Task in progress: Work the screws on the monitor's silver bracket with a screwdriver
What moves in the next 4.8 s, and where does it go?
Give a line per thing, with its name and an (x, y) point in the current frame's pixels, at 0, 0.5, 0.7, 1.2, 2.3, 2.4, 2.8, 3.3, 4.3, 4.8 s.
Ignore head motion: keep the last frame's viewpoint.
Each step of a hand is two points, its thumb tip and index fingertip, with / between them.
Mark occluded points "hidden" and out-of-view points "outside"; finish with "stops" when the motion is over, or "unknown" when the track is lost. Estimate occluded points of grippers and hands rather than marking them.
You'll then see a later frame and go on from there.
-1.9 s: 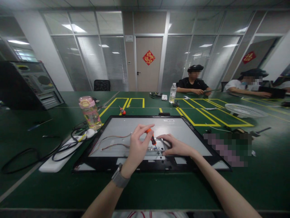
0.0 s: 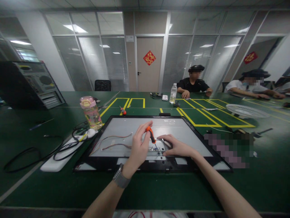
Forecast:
orange and black screwdriver: (152, 137) (153, 139) (153, 139) (154, 138) (138, 136) stops
left hand: (150, 132)/(153, 123) (151, 133)/(155, 126) (152, 133)/(155, 125) (155, 134)/(154, 124) (140, 134)/(137, 126) (138, 134)/(138, 127) (130, 128)/(136, 127) (134, 130)/(137, 127) (132, 129)/(136, 123) (134, 130)/(137, 124)

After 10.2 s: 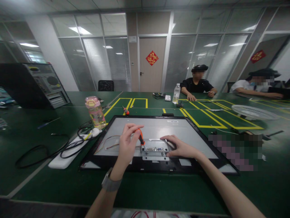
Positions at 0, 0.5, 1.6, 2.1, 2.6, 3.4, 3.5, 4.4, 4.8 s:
left hand: (138, 130)/(143, 128) (139, 130)/(142, 127) (138, 129)/(141, 124) (138, 129)/(142, 126) (139, 130)/(140, 126) (138, 130)/(142, 124) (141, 131)/(143, 125) (142, 133)/(138, 135) (140, 131)/(141, 131)

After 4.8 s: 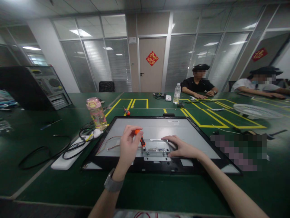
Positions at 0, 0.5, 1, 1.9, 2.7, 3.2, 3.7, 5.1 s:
left hand: (141, 131)/(142, 131) (140, 131)/(142, 127) (140, 131)/(140, 129) (140, 131)/(143, 126) (140, 131)/(143, 127) (137, 130)/(142, 125) (136, 129)/(141, 124) (139, 130)/(141, 127)

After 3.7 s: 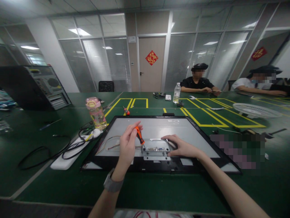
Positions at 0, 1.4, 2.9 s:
left hand: (136, 129)/(141, 123) (139, 130)/(141, 126) (142, 133)/(143, 128)

